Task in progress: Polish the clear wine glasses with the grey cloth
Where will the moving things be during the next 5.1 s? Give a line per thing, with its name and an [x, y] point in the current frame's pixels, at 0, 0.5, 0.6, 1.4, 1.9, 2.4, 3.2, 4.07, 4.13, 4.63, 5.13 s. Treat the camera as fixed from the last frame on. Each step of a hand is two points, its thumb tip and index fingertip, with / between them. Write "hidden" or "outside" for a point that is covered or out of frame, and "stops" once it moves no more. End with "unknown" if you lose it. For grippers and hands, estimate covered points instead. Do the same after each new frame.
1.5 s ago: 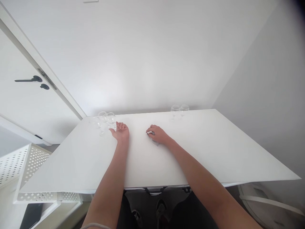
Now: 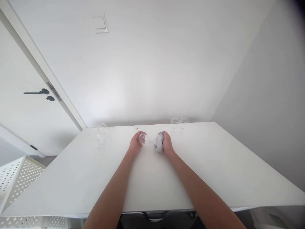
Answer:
grey cloth: [159, 142] [157, 135] [156, 135] [151, 138] [151, 137] [152, 138] [152, 138] [150, 137] [150, 138] [145, 151] [151, 146]
left hand: [141, 131]/[143, 135] [138, 129]/[142, 131] [139, 130]/[142, 130] [143, 131]/[146, 133] [144, 131]/[147, 131] [147, 134]/[149, 130] [146, 133]/[149, 132] [144, 132]/[147, 135] [145, 133]/[147, 136] [146, 136]/[146, 137] [144, 134]/[144, 135]
right hand: [164, 131]/[162, 136] [164, 130]/[170, 138] [164, 130]/[169, 138] [151, 145]/[150, 133] [152, 145]/[151, 128] [153, 145]/[150, 130] [155, 144]/[151, 131] [152, 138]/[156, 143] [152, 137]/[153, 143] [148, 141]/[146, 142] [155, 132]/[148, 140]

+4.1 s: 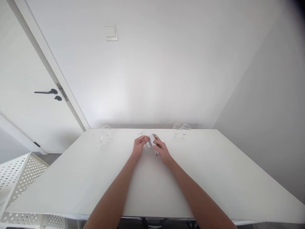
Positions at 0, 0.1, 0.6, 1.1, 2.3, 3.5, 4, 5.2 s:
grey cloth: [153, 142] [153, 143] [148, 156] [153, 151] [157, 142] [155, 144] [150, 154] [157, 140]
clear wine glass: [147, 141] [147, 142] [149, 147] [149, 145] [147, 140] [156, 139] [149, 142] [140, 135]
left hand: [147, 137]/[150, 140] [148, 137]/[150, 140] [148, 140]/[149, 142] [147, 139]/[146, 140] [143, 137]/[142, 136] [149, 139]/[150, 138] [151, 140]/[152, 137] [141, 137]/[137, 130]
right hand: [155, 143]/[158, 148] [155, 142]/[156, 148] [151, 146]/[148, 146] [158, 137]/[151, 145] [163, 138]/[161, 138] [156, 139]/[154, 142] [149, 146]/[150, 149] [164, 139]/[163, 141]

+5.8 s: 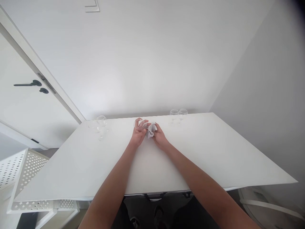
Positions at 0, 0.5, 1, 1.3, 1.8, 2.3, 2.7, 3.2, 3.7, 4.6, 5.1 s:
grey cloth: [152, 130] [153, 133] [152, 140] [148, 146] [147, 145] [172, 148] [182, 143] [180, 141] [179, 139] [190, 157] [191, 168]
clear wine glass: [143, 126] [143, 126] [140, 124] [142, 126] [148, 128] [180, 134] [189, 132] [194, 135] stops
clear wine glass: [183, 114] [183, 114] [183, 114] [183, 114] [183, 114] [183, 114] [183, 114] [183, 118] [183, 118] [194, 131] [199, 134]
left hand: [146, 129]/[142, 121] [147, 130]/[143, 122] [144, 124]/[140, 118] [147, 126]/[144, 119] [152, 130]/[148, 120] [146, 124]/[147, 124] [146, 123]/[148, 126] stops
right hand: [150, 130]/[150, 125] [152, 129]/[149, 128] [156, 131]/[155, 131] [150, 142]/[141, 136] [150, 141]/[145, 136] [178, 145]/[171, 138] [187, 140]/[182, 132] [185, 135]/[180, 128] [184, 134]/[178, 127] [196, 152]/[187, 141] [198, 164]/[193, 148]

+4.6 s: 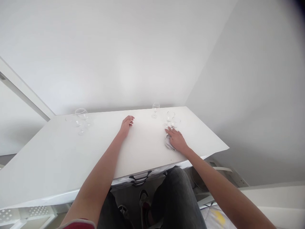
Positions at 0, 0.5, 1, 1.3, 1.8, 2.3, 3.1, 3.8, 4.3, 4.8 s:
grey cloth: [169, 142] [169, 150] [146, 134] [145, 124] [151, 136] [154, 145] [181, 138] [179, 137] stops
clear wine glass: [156, 110] [156, 110] [156, 110] [156, 110] [160, 118] stops
left hand: [132, 116]/[134, 120] [131, 116]/[134, 120] [131, 116]/[134, 120] [132, 116]/[134, 120] [132, 116]/[135, 120] [132, 116]/[135, 120] [133, 116]/[135, 121] [133, 116]/[135, 121] [132, 117]/[134, 121] [101, 130]/[101, 133]
right hand: [173, 138]/[166, 130] [174, 146]/[171, 134] [150, 130]/[150, 122] [149, 121]/[151, 115] [155, 132]/[154, 126] [158, 140]/[155, 134] [180, 133]/[172, 131] [179, 133]/[171, 132] [179, 134]/[171, 130] [178, 133]/[172, 128]

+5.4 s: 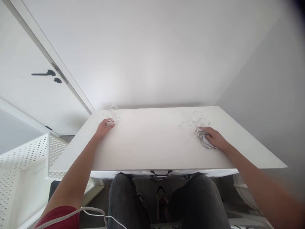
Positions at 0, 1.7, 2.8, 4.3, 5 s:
grey cloth: [205, 139] [151, 181] [161, 198] [164, 196] [162, 159]
clear wine glass: [113, 114] [137, 183] [147, 202] [158, 202] [163, 168]
left hand: [115, 124]/[113, 123] [136, 182]/[132, 168] unknown
right hand: [206, 136]/[199, 129] [158, 182]/[153, 175] [152, 218]/[147, 186] [171, 190]/[163, 173] [170, 159]/[157, 149]

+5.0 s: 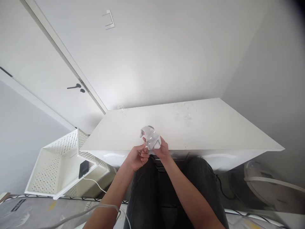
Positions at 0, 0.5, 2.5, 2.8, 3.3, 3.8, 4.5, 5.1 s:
grey cloth: [151, 137] [150, 131] [144, 150] [142, 156] [147, 146] [154, 148] [137, 168] [136, 174]
clear wine glass: [150, 141] [147, 137] [140, 140] [137, 139] [136, 143] [148, 146] [175, 116] [180, 113]
left hand: [147, 142]/[144, 148] [141, 144]/[136, 154] [148, 140]/[140, 135] [139, 135]/[138, 131] [145, 145]/[133, 136] [156, 150]/[151, 140] [180, 120]/[173, 112] [185, 118]/[179, 111]
right hand: [156, 136]/[148, 131] [143, 145]/[142, 134] [141, 152]/[140, 151] [146, 146]/[146, 149] [151, 141]/[145, 137] [149, 148]/[149, 142] [140, 171]/[138, 168] [140, 175]/[137, 173]

